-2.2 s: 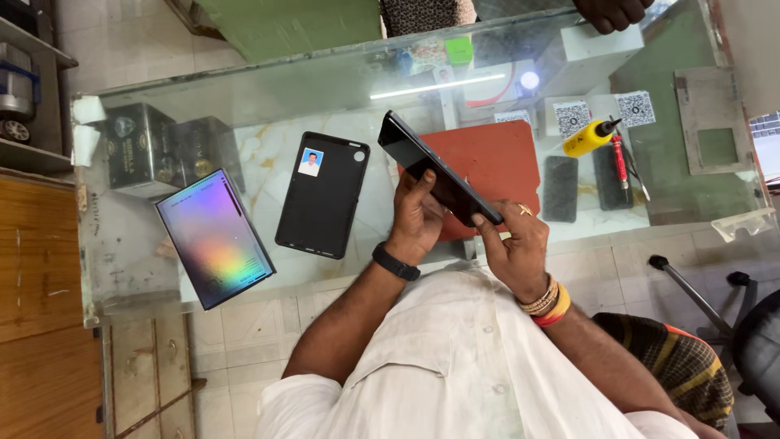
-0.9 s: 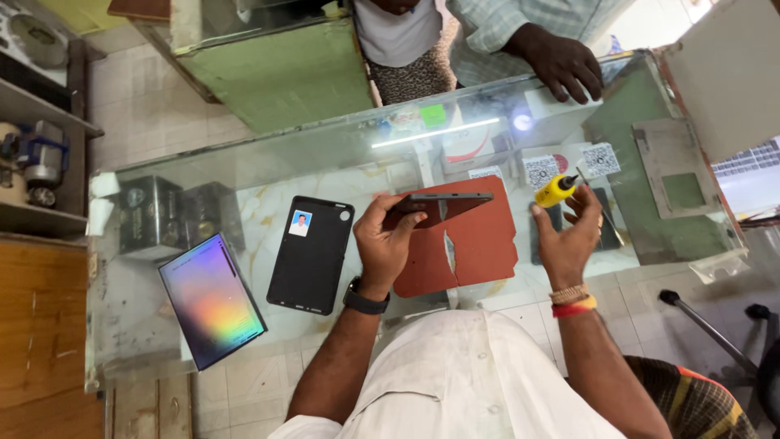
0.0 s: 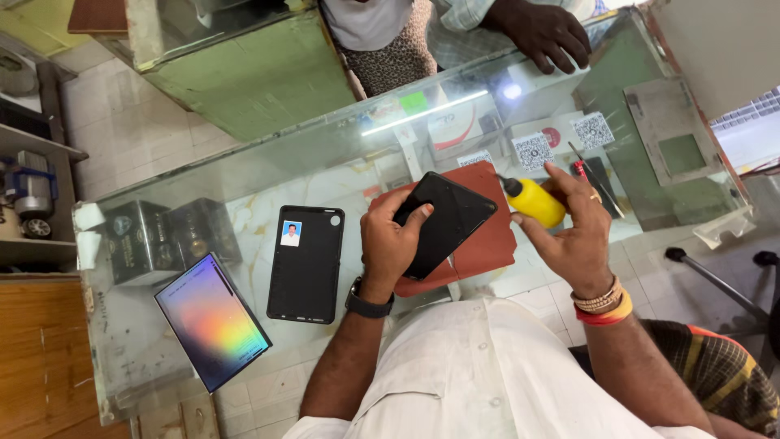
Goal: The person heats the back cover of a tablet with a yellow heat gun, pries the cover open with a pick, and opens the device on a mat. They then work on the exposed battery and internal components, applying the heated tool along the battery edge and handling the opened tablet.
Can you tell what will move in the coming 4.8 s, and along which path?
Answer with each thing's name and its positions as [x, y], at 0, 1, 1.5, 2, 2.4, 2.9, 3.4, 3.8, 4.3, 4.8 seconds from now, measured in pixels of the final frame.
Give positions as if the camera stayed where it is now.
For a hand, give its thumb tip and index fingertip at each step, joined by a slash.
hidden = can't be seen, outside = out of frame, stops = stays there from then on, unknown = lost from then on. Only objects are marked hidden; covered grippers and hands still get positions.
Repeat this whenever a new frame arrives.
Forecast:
black tablet: [436, 224] [427, 242] [424, 240] [423, 239] [425, 238] [424, 240] [422, 240] stops
yellow squeeze bottle with black nozzle: [535, 202] [507, 218] [501, 214] [494, 213] [492, 212] [489, 215] [489, 217] [492, 221] [496, 218] [500, 218]
right hand: [515, 215]/[548, 169] [491, 227]/[507, 201] [484, 222]/[499, 196] [479, 220]/[494, 194] [476, 219]/[492, 192] [476, 224]/[487, 196] [477, 225]/[487, 199] [482, 228]/[490, 204] [489, 225]/[488, 202] [497, 224]/[487, 209]

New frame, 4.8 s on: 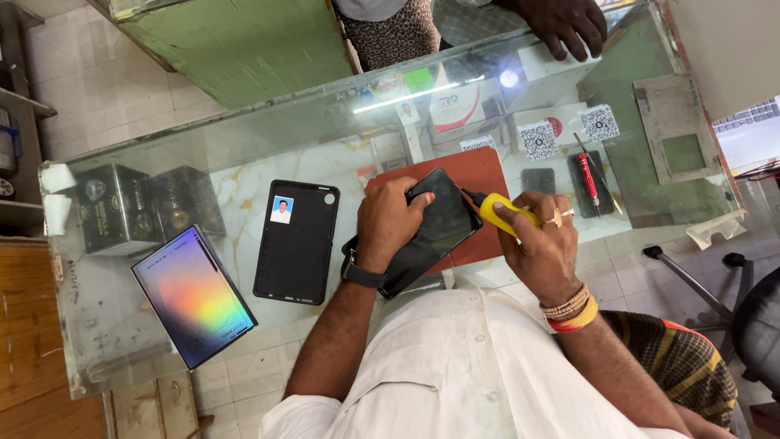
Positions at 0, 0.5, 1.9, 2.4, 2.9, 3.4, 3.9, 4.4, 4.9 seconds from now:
black tablet: [418, 233] [418, 233] [423, 231] [424, 234] [445, 211] [440, 217] stops
yellow squeeze bottle with black nozzle: [503, 215] [510, 219] [546, 230] [530, 219] [581, 219] [531, 226] [514, 225] [513, 224] [527, 225]
left hand: [433, 196]/[422, 193] [433, 196]/[420, 195] [447, 198]/[436, 190] [454, 208]/[444, 195] [482, 207]/[476, 194] [435, 204]/[433, 196] stops
right hand: [504, 222]/[497, 207] [510, 227]/[502, 212] [528, 236]/[549, 219] [516, 225]/[531, 207] [559, 231]/[586, 201] [510, 238]/[530, 208] [495, 236]/[512, 205] [494, 235]/[509, 205] [507, 237]/[525, 207]

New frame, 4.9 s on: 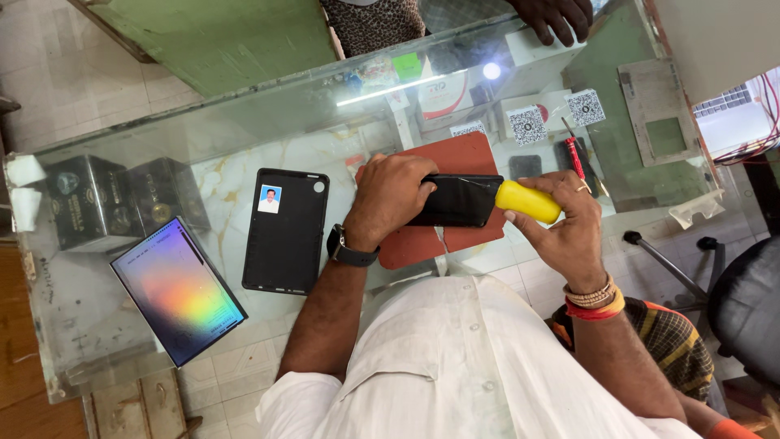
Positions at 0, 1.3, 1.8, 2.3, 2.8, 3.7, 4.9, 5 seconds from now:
black tablet: [436, 200] [444, 202] [442, 210] [409, 219] [416, 216] [449, 213] [461, 156] [447, 170]
yellow squeeze bottle with black nozzle: [526, 201] [578, 209] [555, 215] [464, 225] [479, 224] [537, 227] [579, 210] [552, 206]
left hand: [434, 187]/[431, 179] [440, 188]/[439, 181] [411, 202]/[422, 167] [395, 216]/[393, 169] [397, 213]/[398, 167] [427, 201]/[445, 161] [418, 151]/[405, 128] [404, 165]/[393, 143]
right hand: [507, 214]/[525, 184] [557, 220]/[579, 196] [533, 225]/[555, 200] [447, 239]/[459, 206] [462, 236]/[475, 205] [517, 235]/[535, 209] [569, 214]/[583, 191] [539, 211]/[553, 186]

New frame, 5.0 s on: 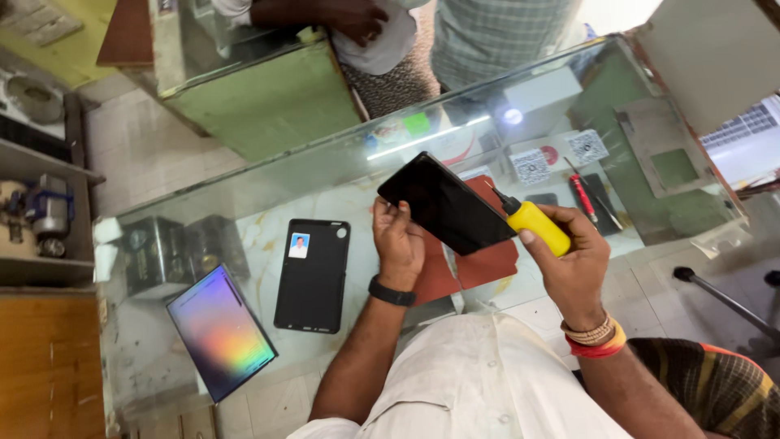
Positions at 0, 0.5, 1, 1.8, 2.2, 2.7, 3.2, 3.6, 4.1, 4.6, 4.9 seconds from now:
black tablet: [446, 204] [425, 209] [425, 210] [424, 211] [425, 209] [425, 209] [425, 211] [425, 211] [426, 212] [429, 216] [439, 229]
yellow squeeze bottle with black nozzle: [536, 227] [491, 226] [497, 223] [488, 217] [491, 216] [498, 220] [509, 229] [517, 234] [529, 240] [549, 242] [580, 226]
left hand: [407, 201]/[396, 183] [388, 218]/[380, 207] [387, 218]/[379, 206] [390, 220]/[379, 207] [390, 218]/[379, 205] [390, 219]/[378, 205] [389, 222]/[378, 208] [389, 221]/[379, 208] [390, 222]/[380, 212] [393, 226]/[383, 214] [410, 250]/[398, 243]
right hand: [524, 232]/[535, 209] [479, 230]/[494, 211] [483, 228]/[500, 209] [476, 220]/[491, 202] [478, 220]/[493, 204] [485, 224]/[502, 211] [495, 231]/[512, 221] [504, 236]/[520, 225] [514, 242]/[533, 232] [540, 242]/[552, 230] [583, 230]/[576, 212]

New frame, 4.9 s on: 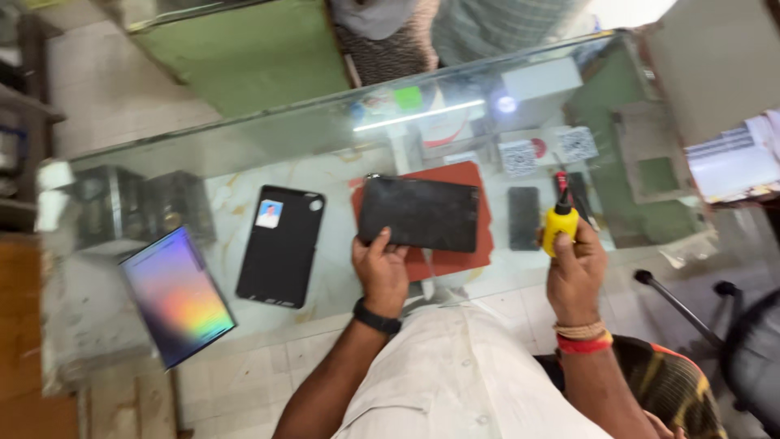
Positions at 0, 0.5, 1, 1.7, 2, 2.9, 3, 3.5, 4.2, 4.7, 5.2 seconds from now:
yellow squeeze bottle with black nozzle: [561, 227] [646, 239] [574, 307] hidden hidden hidden hidden hidden hidden hidden hidden
red screwdriver: [562, 187] [562, 187] [562, 187] [562, 187] [562, 187] [562, 187] [562, 187] [562, 187] [562, 187] [547, 194] [338, 255]
thin metal pry tool: [575, 190] [575, 190] [575, 190] [575, 190] [575, 190] [575, 190] [575, 190] [573, 187] [607, 165] [557, 196] [368, 257]
left hand: [385, 232]/[373, 223] [389, 247]/[393, 259] [395, 247]/[384, 203] [281, 327]/[281, 328] [196, 337]/[213, 342] [345, 349]/[356, 330] [344, 383]/[373, 352] [389, 343]/[396, 324] [412, 314]/[410, 305] [354, 298]/[354, 292] [324, 254]/[332, 253]
right hand: [562, 231]/[558, 212] [624, 244]/[658, 219] [554, 304]/[573, 289] [473, 216]/[482, 203] [445, 204]/[457, 192] [554, 329]/[537, 350] [572, 330]/[553, 351] [592, 208]/[597, 204] [632, 198]/[634, 187] [554, 211]/[565, 214] [350, 274]/[355, 269]

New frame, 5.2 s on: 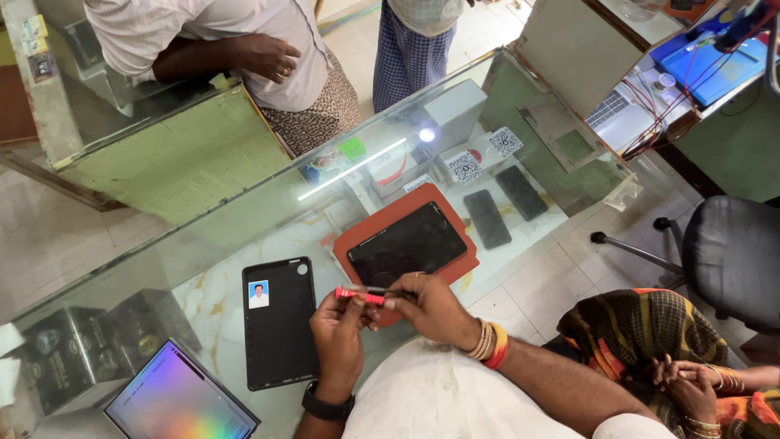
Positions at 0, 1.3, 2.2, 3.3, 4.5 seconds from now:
black tablet: [406, 249] [406, 249] [417, 236] [419, 184] [431, 178]
red screwdriver: [363, 296] [333, 281] [368, 235] stops
thin metal pry tool: [388, 290] [494, 231] [524, 202] [476, 168] [531, 127]
left hand: [357, 295]/[363, 292] [346, 272]/[321, 286] [441, 257]/[430, 193] [445, 191]/[382, 153] [446, 173]/[448, 146]
right hand: [388, 303]/[389, 298] [484, 252]/[486, 251] [512, 219]/[515, 220] [447, 184]/[444, 177] [512, 148]/[508, 144]

